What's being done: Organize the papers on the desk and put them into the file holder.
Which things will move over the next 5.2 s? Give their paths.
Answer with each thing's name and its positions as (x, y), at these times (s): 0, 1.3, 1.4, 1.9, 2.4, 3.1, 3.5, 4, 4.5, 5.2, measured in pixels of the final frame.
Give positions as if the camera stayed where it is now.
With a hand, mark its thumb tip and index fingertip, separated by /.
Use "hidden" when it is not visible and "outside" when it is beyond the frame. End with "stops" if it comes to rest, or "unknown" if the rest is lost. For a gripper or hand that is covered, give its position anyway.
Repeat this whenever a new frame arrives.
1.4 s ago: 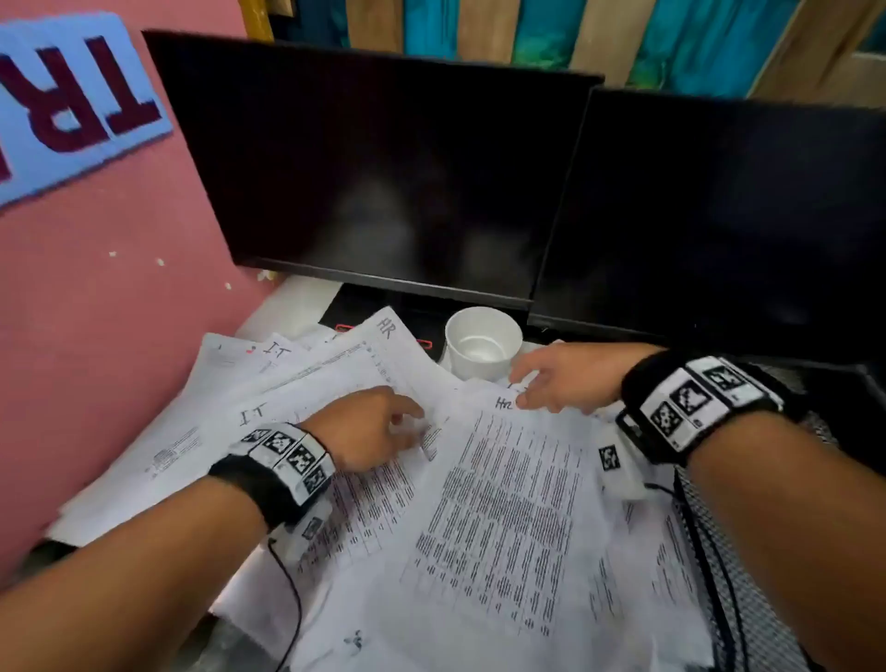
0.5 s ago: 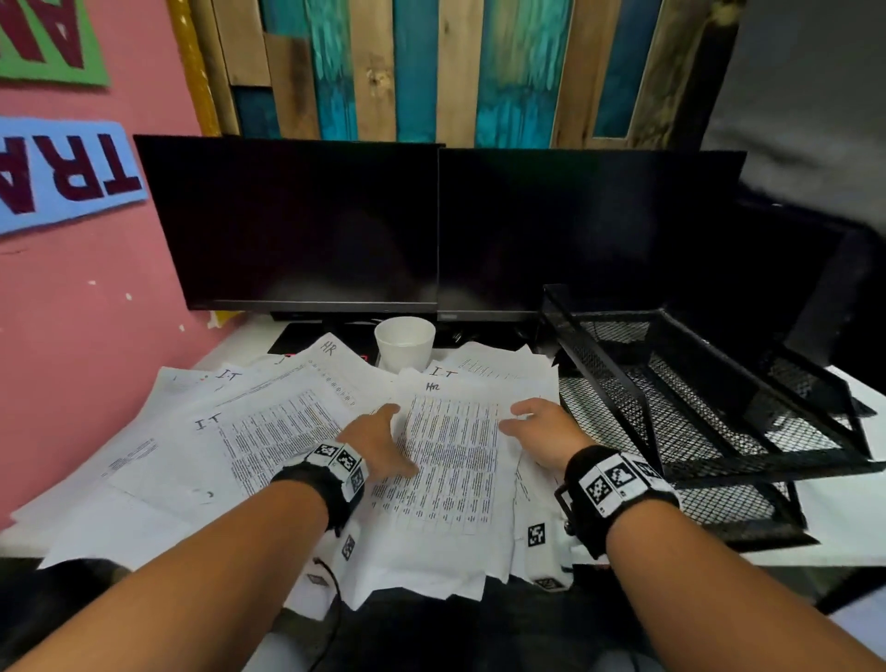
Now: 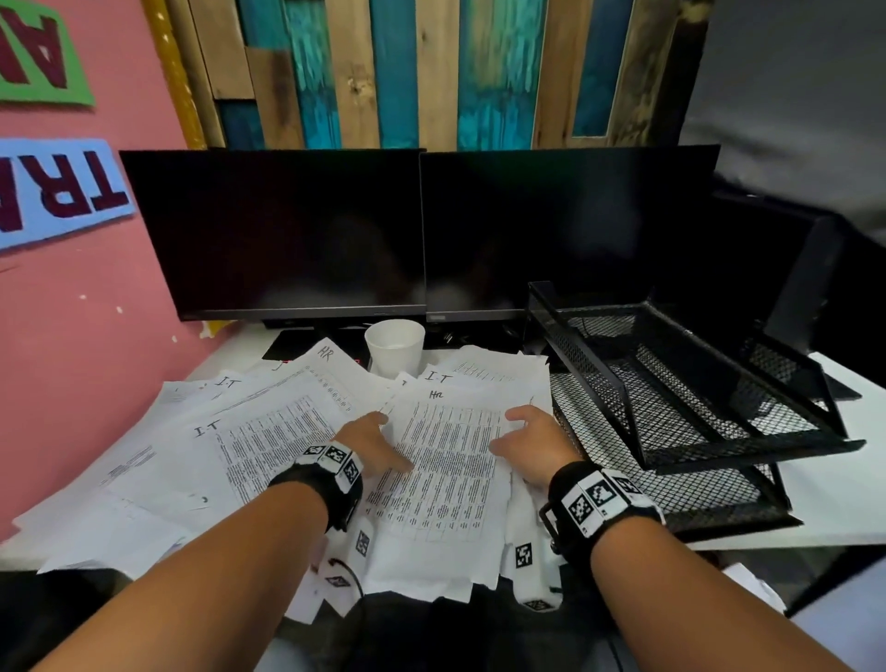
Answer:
stack of printed papers, starting with an HR sheet: (440, 471) (432, 451) (431, 455) (420, 465) (434, 460) (435, 467) (446, 458) (450, 460) (480, 442) (459, 461)
printed sheet marked IT: (274, 446) (289, 460) (295, 457) (306, 443) (212, 339) (430, 464) (445, 458) (448, 460) hidden hidden
printed sheet marked HR: (336, 374) (336, 374) (336, 374) (336, 374) (336, 374) (336, 374) (336, 374) (315, 387) (441, 436) (454, 460)
printed sheet marked Admin and 66: hidden hidden hidden hidden (327, 474) (327, 474) (327, 474) (327, 474) (327, 474) (338, 451)
left hand: (412, 466)/(382, 418) (260, 437)/(255, 434) (257, 451)/(248, 448) (263, 442)/(243, 454) (145, 322)/(159, 329) (370, 427)/(370, 424) (335, 461)/(342, 441) (340, 402)/(334, 397) (480, 409)/(485, 393) (305, 449)/(270, 437)
right hand: (495, 445)/(507, 418) (482, 450)/(464, 437) (477, 452)/(465, 447) (471, 447)/(460, 432) (493, 450)/(473, 432) (478, 444)/(466, 423) (501, 448)/(480, 426) (505, 447)/(484, 425) (481, 395)/(468, 395) (508, 453)/(487, 424)

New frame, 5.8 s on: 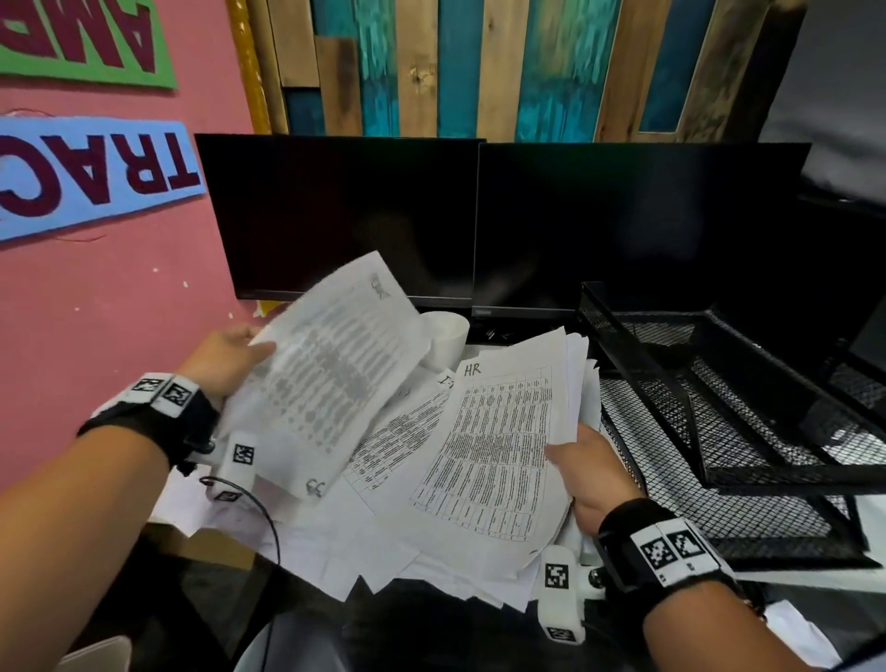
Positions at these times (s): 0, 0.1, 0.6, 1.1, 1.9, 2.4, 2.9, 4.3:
stack of printed papers, starting with an HR sheet: (496, 457) (492, 456) (504, 451) (511, 438) (507, 443) (505, 432) (483, 384) (425, 329)
printed sheet marked Admin and 66: (330, 374) (325, 354) (476, 430) (507, 435) (504, 443) (498, 427) hidden hidden
printed sheet marked IT: (395, 446) (395, 446) (395, 446) (395, 446) (404, 442) (346, 315) (458, 370) (425, 329)
left hand: (272, 342)/(273, 349) (257, 335)/(256, 336) (404, 405)/(411, 409) (386, 406)/(382, 416) (384, 438)/(358, 433) (289, 337)/(297, 327) (405, 402)/(398, 379) (399, 378)/(398, 383)
right hand: (550, 453)/(530, 427) (547, 450)/(528, 423) (554, 410)/(542, 409) (573, 454)/(554, 422) (573, 460)/(557, 428) (554, 443)/(540, 412) (541, 380)/(521, 371) (517, 410)/(538, 383)

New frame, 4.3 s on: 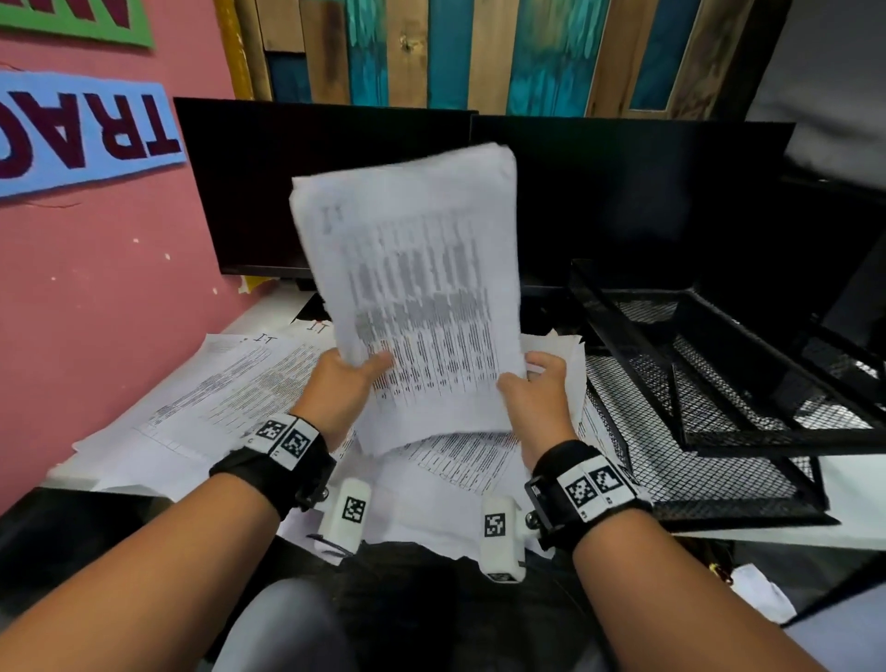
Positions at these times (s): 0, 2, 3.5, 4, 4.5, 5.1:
stack of printed papers, starting with an HR sheet: (418, 298) (706, 347) stops
printed sheet marked IT: (418, 298) (706, 347) stops
stack of printed papers marked IT: (457, 464) (457, 464) (517, 398) (517, 403) (497, 400) (491, 413)
printed sheet with small IT label: hidden (406, 395) (406, 395) (386, 373) (406, 359) (487, 410)

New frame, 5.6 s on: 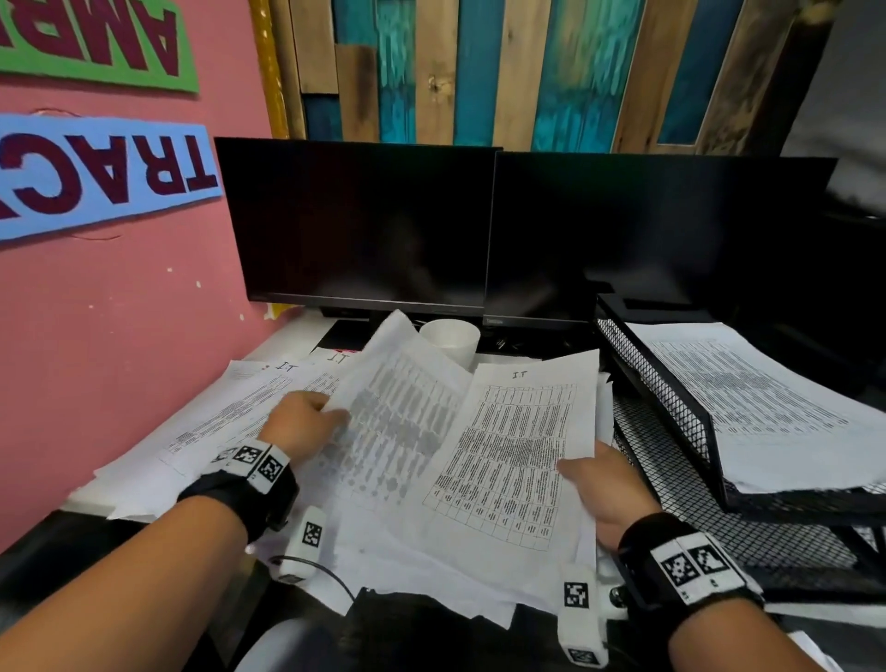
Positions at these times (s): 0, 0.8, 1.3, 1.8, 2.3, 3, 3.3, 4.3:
stack of printed papers marked IT: (505, 464) (495, 455) (528, 444) (510, 444) (517, 424) (528, 445) (512, 448) (515, 444)
printed sheet with table: (388, 423) (481, 434) (528, 437) (510, 441) (518, 419) hidden hidden hidden
printed sheet marked IT: (300, 419) (300, 419) (300, 419) (312, 420) (380, 360) (529, 448) (511, 450) hidden
printed sheet marked IT: hidden hidden hidden hidden (247, 429) (247, 429) (247, 429) (446, 427)
left hand: (342, 419)/(333, 430) (413, 428)/(423, 418) (361, 435)/(355, 416) (333, 469)/(325, 414) (366, 373)/(362, 393) (478, 431)/(483, 427) (357, 463)/(353, 452) (458, 427)/(473, 408)
right hand: (564, 471)/(545, 449) (544, 414)/(537, 418) (573, 456)/(568, 435) (555, 457)/(550, 434) (565, 430)/(560, 415) (568, 450)/(558, 427) (566, 454)/(555, 432) (557, 441)/(545, 421)

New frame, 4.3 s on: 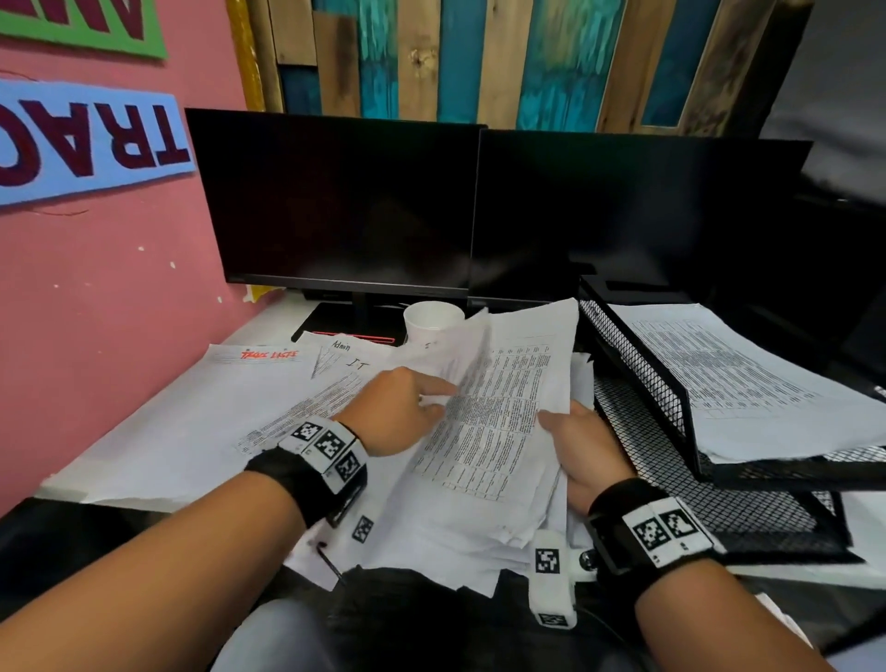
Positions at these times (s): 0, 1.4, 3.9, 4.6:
stack of printed papers marked IT: (498, 423) (452, 362) hidden (712, 372)
printed sheet marked IT: (429, 402) (443, 358) hidden hidden
left hand: (442, 405)/(457, 387) (395, 329)/(399, 309) unknown
right hand: (539, 418)/(527, 399) (507, 364)/(526, 327) unknown

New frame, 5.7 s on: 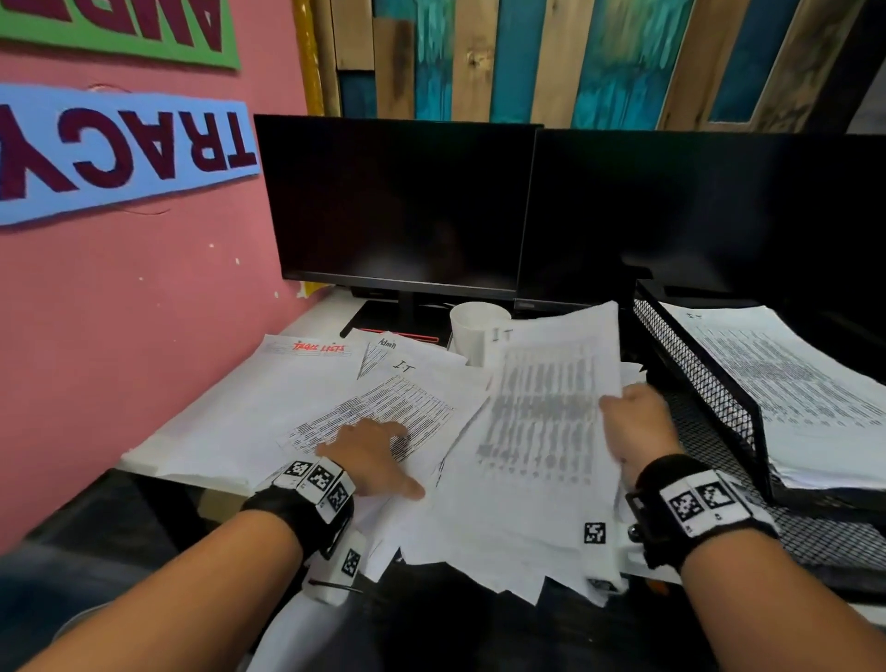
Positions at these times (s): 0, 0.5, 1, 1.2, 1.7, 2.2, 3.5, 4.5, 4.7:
printed papers marked IT: (543, 416) (549, 400) (527, 422) (541, 409) (529, 434) (515, 433) (522, 425) (510, 423) (513, 423)
printed sheet marked IT: (381, 423) (397, 414) (465, 386) (527, 409) (519, 426) (508, 425) hidden hidden hidden
printed sheet marked Task list: hidden hidden (376, 416) (376, 416) (376, 416) (394, 428) (519, 412) stops
printed sheet marked Admin: (388, 351) (388, 351) (388, 351) (388, 351) (388, 351) (388, 351) (388, 351) (371, 395) (369, 394)
left hand: (422, 497)/(410, 432) (399, 442)/(400, 444) (477, 391)/(478, 408) (541, 426)/(542, 440) (416, 404)/(413, 415) (357, 426)/(330, 398) (435, 404)/(430, 405) (319, 430)/(315, 395) (297, 399)/(314, 385)
right hand: (602, 408)/(595, 406) (629, 403)/(611, 378) (580, 414)/(558, 400) (576, 391)/(548, 399) (581, 427)/(568, 402) (570, 423)/(554, 397) (591, 389)/(577, 381) (566, 434)/(553, 399) (567, 433)/(556, 400)

